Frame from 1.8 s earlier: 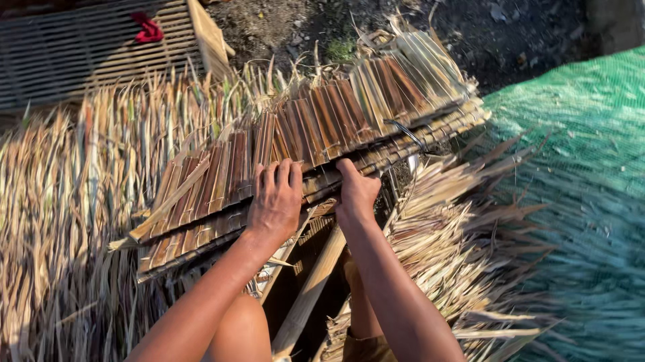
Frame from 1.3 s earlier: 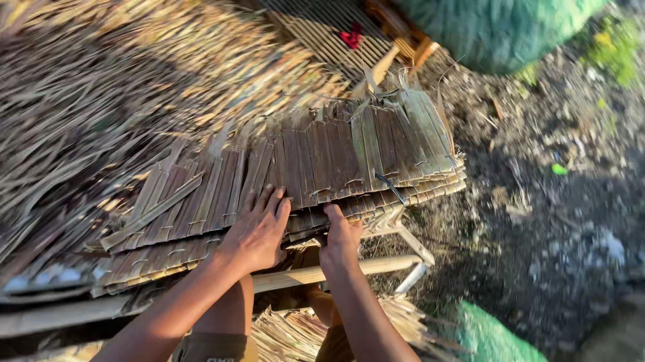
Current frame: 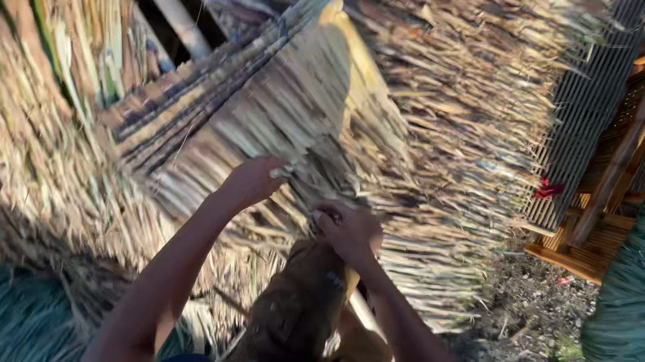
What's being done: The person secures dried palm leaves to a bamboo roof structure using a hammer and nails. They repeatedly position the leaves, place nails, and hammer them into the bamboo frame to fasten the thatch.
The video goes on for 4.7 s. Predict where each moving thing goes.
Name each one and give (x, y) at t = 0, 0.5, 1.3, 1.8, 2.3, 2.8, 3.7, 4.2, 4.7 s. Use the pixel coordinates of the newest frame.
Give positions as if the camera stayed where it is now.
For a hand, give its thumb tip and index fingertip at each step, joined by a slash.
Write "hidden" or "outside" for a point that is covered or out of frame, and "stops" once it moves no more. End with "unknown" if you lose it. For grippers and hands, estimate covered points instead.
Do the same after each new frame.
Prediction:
bundle of palm thatch panels: (262, 126) (237, 190) (237, 190) (248, 104) (236, 85) (232, 88) (235, 94) (229, 87) (290, 75)
yellow and black claw hammer: hidden outside outside (328, 94) (305, 34) (300, 38) (308, 57) (307, 55) (292, 64)
left hand: (283, 184)/(283, 162) outside (310, 225)/(309, 217) (265, 70)/(240, 40) (269, 69)/(248, 38) (268, 67)/(249, 37) (267, 68)/(248, 40) (267, 65)/(248, 37) (272, 75)/(251, 41)
right hand: (315, 217)/(312, 212) outside outside (340, 122)/(347, 108) (295, 43)/(304, 47) (332, 52)/(322, 34) (295, 65)/(309, 67) (317, 56)/(303, 72) (289, 43)/(283, 50)

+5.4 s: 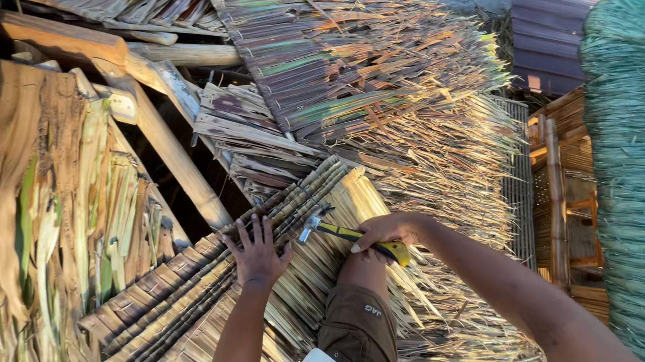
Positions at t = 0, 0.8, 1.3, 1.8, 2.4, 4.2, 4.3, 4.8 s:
yellow and black claw hammer: (348, 235) (341, 243) (343, 238) (327, 246) (345, 238) (335, 236) (342, 229) (339, 239)
right hand: (355, 245)/(359, 251) (329, 266)/(339, 253) (347, 248)/(348, 250) (306, 238)/(319, 227) (355, 252)/(357, 243) (353, 263)/(345, 238) (385, 245)/(362, 224) (369, 235)/(346, 243)

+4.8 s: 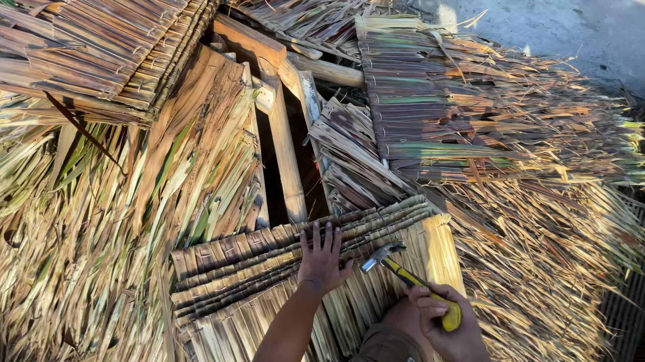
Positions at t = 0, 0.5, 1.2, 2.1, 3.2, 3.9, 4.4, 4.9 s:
yellow and black claw hammer: (406, 279) (383, 272) (414, 277) (429, 264) (392, 281) (438, 272) (405, 237) (417, 246)
right hand: (440, 287)/(412, 286) (374, 260)/(371, 257) (430, 278)/(427, 269) (439, 287)/(441, 267) (389, 265)/(386, 267) (418, 281)/(427, 285) (389, 237)/(401, 244) (403, 249)/(414, 259)

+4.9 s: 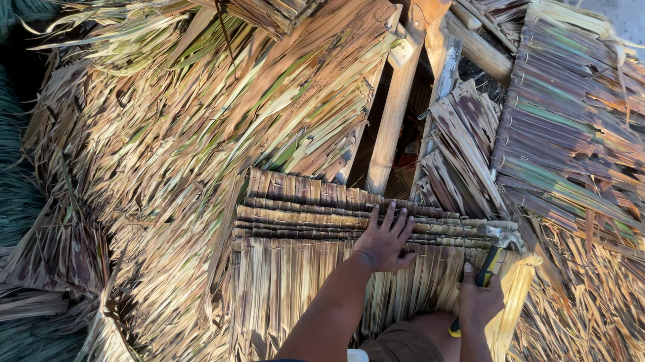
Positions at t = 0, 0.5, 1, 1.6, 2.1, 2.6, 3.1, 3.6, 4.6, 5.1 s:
bundle of palm thatch panels: (373, 263) (371, 269) (381, 267) (473, 304) (460, 319) (494, 340) outside outside stops
yellow and black claw hammer: (486, 269) (481, 273) (529, 329) outside outside outside outside outside outside outside
left hand: (413, 256)/(410, 218) (414, 254)/(412, 216) (413, 255)/(412, 217) (408, 252)/(412, 214) (402, 250)/(409, 213) (405, 247)/(412, 213) (409, 248)/(415, 215) (457, 327)/(468, 312) outside outside
right hand: (468, 265)/(475, 280) (469, 271)/(469, 283) (507, 323)/(506, 330) outside outside outside outside outside outside outside

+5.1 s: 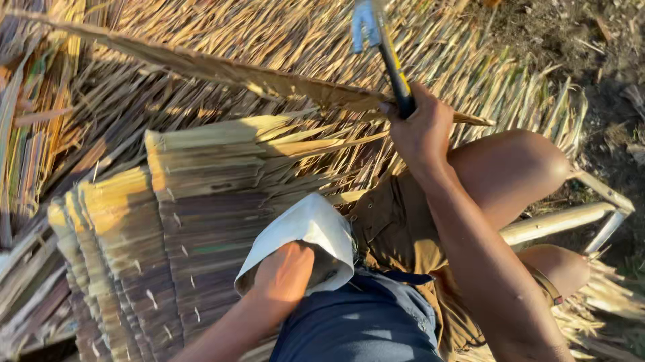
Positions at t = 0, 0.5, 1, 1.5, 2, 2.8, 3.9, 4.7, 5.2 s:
yellow and black claw hammer: (391, 65) outside outside outside (625, 254) (618, 249) (615, 252) (633, 264) outside
single palm thatch panel: (257, 78) outside outside outside (620, 203) (640, 200) outside outside outside
left hand: (302, 269)/(302, 265) (641, 114)/(640, 106) outside outside (599, 205)/(600, 204) (608, 218)/(607, 217) (627, 209)/(629, 208) (609, 242)/(614, 244) (607, 242)/(613, 244)
right hand: (380, 104)/(402, 103) outside outside outside (609, 254)/(607, 256) (606, 247)/(603, 250) (602, 250)/(589, 250) (620, 265)/(603, 263) (630, 265)/(614, 262)

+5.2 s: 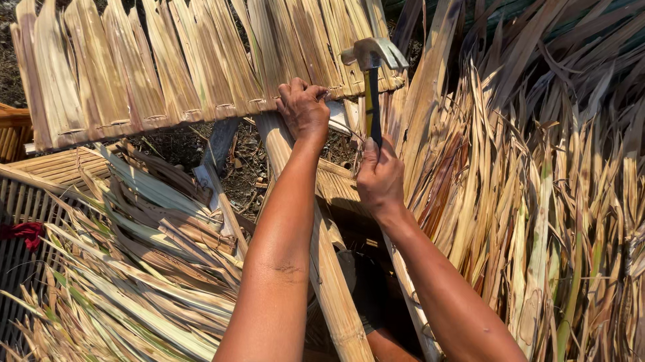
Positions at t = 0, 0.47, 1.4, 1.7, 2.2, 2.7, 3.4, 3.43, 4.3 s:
yellow and black claw hammer: (372, 96) (358, 113) (441, 84) (386, 72) (359, 105) (332, 179) hidden hidden outside
single palm thatch panel: (212, 70) (221, 72) (215, 78) (204, 77) (208, 73) (211, 109) stops
left hand: (325, 99)/(326, 91) (306, 104)/(304, 84) (299, 95)/(303, 88) (298, 100)/(300, 90) (302, 104)/(304, 92) (274, 175)/(273, 162) outside outside outside
right hand: (365, 137)/(363, 151) (362, 135)/(368, 150) (386, 137)/(378, 143) (373, 132)/(362, 140) (364, 140)/(362, 147) (335, 215)/(342, 213) unknown

